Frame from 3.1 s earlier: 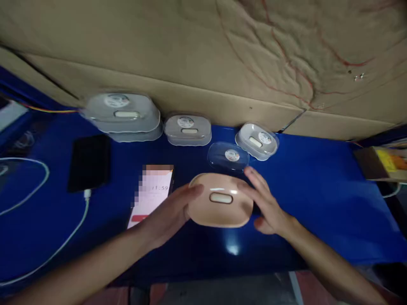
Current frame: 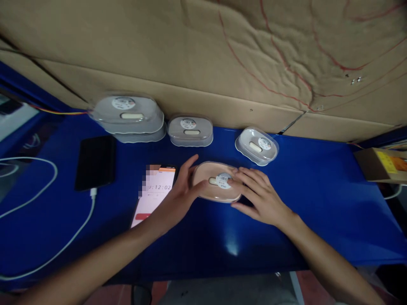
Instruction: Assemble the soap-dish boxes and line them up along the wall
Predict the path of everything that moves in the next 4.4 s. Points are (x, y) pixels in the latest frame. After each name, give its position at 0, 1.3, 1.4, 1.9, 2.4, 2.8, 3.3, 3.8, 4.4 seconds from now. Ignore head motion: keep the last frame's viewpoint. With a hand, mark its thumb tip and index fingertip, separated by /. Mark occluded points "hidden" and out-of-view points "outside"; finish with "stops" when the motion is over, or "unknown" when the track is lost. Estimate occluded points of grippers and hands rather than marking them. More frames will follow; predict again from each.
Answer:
peach slotted soap-dish shell: (216, 183) (234, 139) stops
clear lid with round sticker: (218, 180) (234, 135) stops
light grey slotted soap-dish shell: (256, 147) (246, 171) (240, 171) (232, 198) (234, 197) (231, 195) (234, 193) (236, 194) (230, 220)
clear lid with round sticker: (258, 144) (249, 168) (243, 167) (234, 193) (244, 165) (250, 163) stops
cream soap-dish tray: (255, 147) hidden hidden (233, 198) (234, 196) (231, 194) (218, 210) (195, 213) (203, 168)
left hand: (208, 177)/(198, 156) (206, 185)/(209, 169) (210, 190)/(210, 166) (221, 213)/(220, 174) (216, 215)/(224, 200) (220, 215)/(222, 191) (214, 222)/(219, 180) (192, 210)/(205, 177) (200, 168)/(202, 161)
right hand: (234, 204)/(228, 178) (244, 193)/(233, 180) (242, 194)/(229, 183) (243, 207)/(234, 189) (250, 180)/(247, 165) (243, 213)/(235, 190) (240, 212)/(239, 196) (240, 213)/(241, 198) (237, 245)/(237, 220)

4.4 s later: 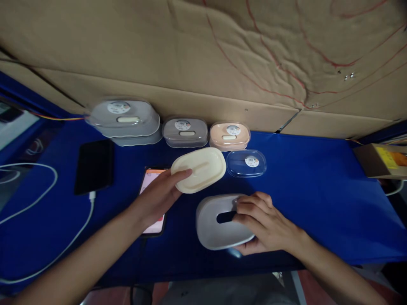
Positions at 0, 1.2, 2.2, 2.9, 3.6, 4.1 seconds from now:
light grey slotted soap-dish shell: (225, 220) (217, 195) (213, 196) (216, 208) stops
clear lid with round sticker: (246, 164) (246, 164) (246, 164) (246, 183) (223, 207) (223, 211)
cream soap-dish tray: (198, 169) (217, 193) (215, 194) (217, 207) (221, 206) (220, 205)
left hand: (196, 169)/(199, 162) (198, 181)/(205, 182) (197, 176)/(204, 182) (209, 181)/(217, 197) (207, 185)/(222, 191) (211, 192)/(226, 201)
right hand: (234, 245)/(234, 220) (233, 216)/(225, 197) (236, 235)/(228, 197) (241, 206)/(245, 170) (218, 241)/(220, 201) (220, 233)/(223, 206)

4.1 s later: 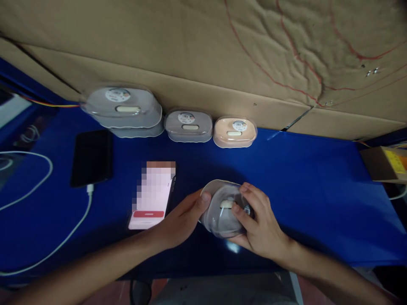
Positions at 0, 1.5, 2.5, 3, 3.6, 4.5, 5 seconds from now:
light grey slotted soap-dish shell: (223, 207) (282, 148) (252, 137) stops
clear lid with round sticker: (229, 212) (285, 145) (254, 134) stops
cream soap-dish tray: (226, 204) (282, 150) (251, 138) stops
grey slotted soap-dish shell: (188, 127) (195, 139) (231, 199) (232, 215) (228, 197) (237, 191) (228, 202)
clear lid with round sticker: (188, 123) (194, 134) (232, 196) (251, 174) (249, 164) stops
cream soap-dish tray: (190, 127) hidden hidden (231, 214) (226, 197) (210, 179) (201, 169)
left hand: (218, 191)/(231, 200) (200, 156)/(202, 140) (219, 211)/(226, 170) (215, 235)/(228, 183) (224, 222)/(221, 173) unknown
right hand: (223, 232)/(229, 206) (280, 159)/(288, 143) (234, 224)/(230, 189) (250, 192)/(252, 168) (235, 228)/(229, 199) (240, 214)/(241, 196) (232, 228)/(228, 205)

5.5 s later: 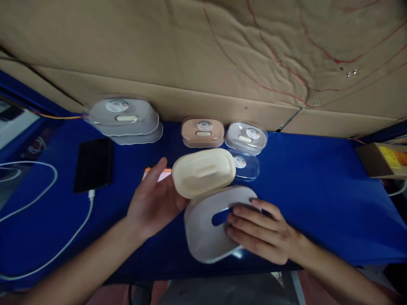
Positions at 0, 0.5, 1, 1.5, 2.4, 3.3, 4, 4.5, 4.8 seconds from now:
grey slotted soap-dish shell: (219, 222) (226, 202) (216, 188) (195, 173) (215, 194) (228, 199) (227, 192) (244, 183) (280, 166)
clear lid with round sticker: (244, 165) (244, 165) (244, 165) (239, 171) (219, 192) (230, 211) (227, 190) (244, 179) (282, 162)
cream soap-dish tray: (203, 173) (206, 187) (216, 186) (196, 171) (218, 194) hidden hidden hidden (279, 166)
left hand: (171, 158)/(200, 166) (196, 177)/(223, 189) (195, 178)/(203, 177) (170, 153)/(182, 158) (205, 183)/(218, 189) (213, 238)/(223, 191) (214, 196)/(218, 178) (210, 187)/(210, 167) (206, 185)/(208, 167)
right hand: (242, 236)/(226, 232) (238, 220)/(225, 225) (240, 212)/(233, 192) (240, 189)/(241, 168) (229, 222)/(225, 190) (246, 215)/(244, 171) (236, 220)/(245, 167) (251, 204)/(255, 164) (286, 183)/(298, 153)

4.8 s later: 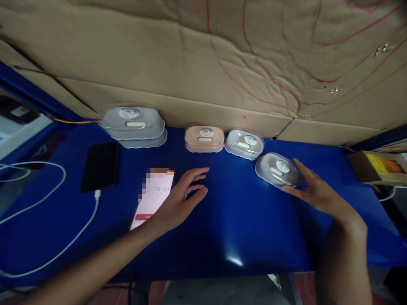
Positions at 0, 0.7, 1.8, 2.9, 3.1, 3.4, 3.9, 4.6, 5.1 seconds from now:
peach slotted soap-dish shell: (204, 140) (200, 140) (223, 197) (225, 216) (226, 216) (235, 205) (234, 197) (224, 204) (226, 198)
clear lid with round sticker: (205, 136) (200, 136) (225, 193) (233, 168) stops
cream soap-dish tray: hidden hidden hidden (224, 215) (224, 215) (220, 228) (215, 246) (199, 174) (204, 194)
grey slotted soap-dish shell: (277, 171) (272, 148) (244, 143) stops
clear lid with round sticker: (279, 168) (274, 144) (244, 139) stops
cream soap-dish tray: (276, 171) (270, 148) (243, 143) stops
left hand: (207, 187)/(209, 171) (200, 155)/(201, 133) (211, 215)/(223, 179) (215, 241)/(227, 198) (218, 243)/(229, 198) (217, 246)/(224, 189) (198, 248)/(212, 227) (177, 162)/(184, 155) (199, 175)/(219, 182)
right hand: (283, 187)/(293, 159) (278, 166)/(285, 148) (235, 228)/(229, 190) (237, 243)/(229, 211) (233, 249)/(225, 217) (240, 231)/(238, 209) (239, 220)/(240, 201) (233, 225)/(223, 211) (236, 222)/(226, 213)

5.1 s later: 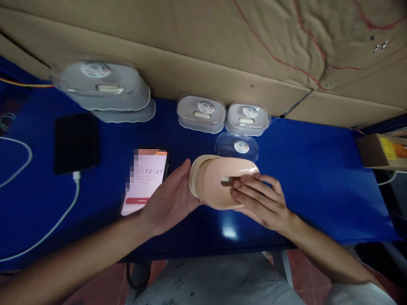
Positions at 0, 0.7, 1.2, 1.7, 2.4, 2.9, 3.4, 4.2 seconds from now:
peach slotted soap-dish shell: (228, 182) (221, 178) (210, 181) (217, 182) (221, 182) (219, 183) (219, 180) (240, 161)
clear lid with round sticker: (237, 147) (237, 147) (236, 165) (225, 174) (228, 182) (227, 184) (220, 176) (243, 159)
cream soap-dish tray: (202, 178) (221, 177) (210, 180) (219, 180) (223, 180) (222, 180) (219, 179) (240, 161)
left hand: (195, 156)/(219, 164) (203, 167)/(215, 163) (193, 153)/(203, 160) (204, 164)/(212, 165) (214, 189)/(217, 163) (218, 200)/(220, 163) (204, 163)/(213, 167) (202, 156)/(204, 149)
right hand: (237, 206)/(228, 199) (234, 206)/(227, 185) (238, 182)/(239, 161) (240, 197)/(242, 165) (232, 206)/(237, 182) (233, 203)/(236, 187) (229, 211)/(234, 172) (250, 183)/(250, 156)

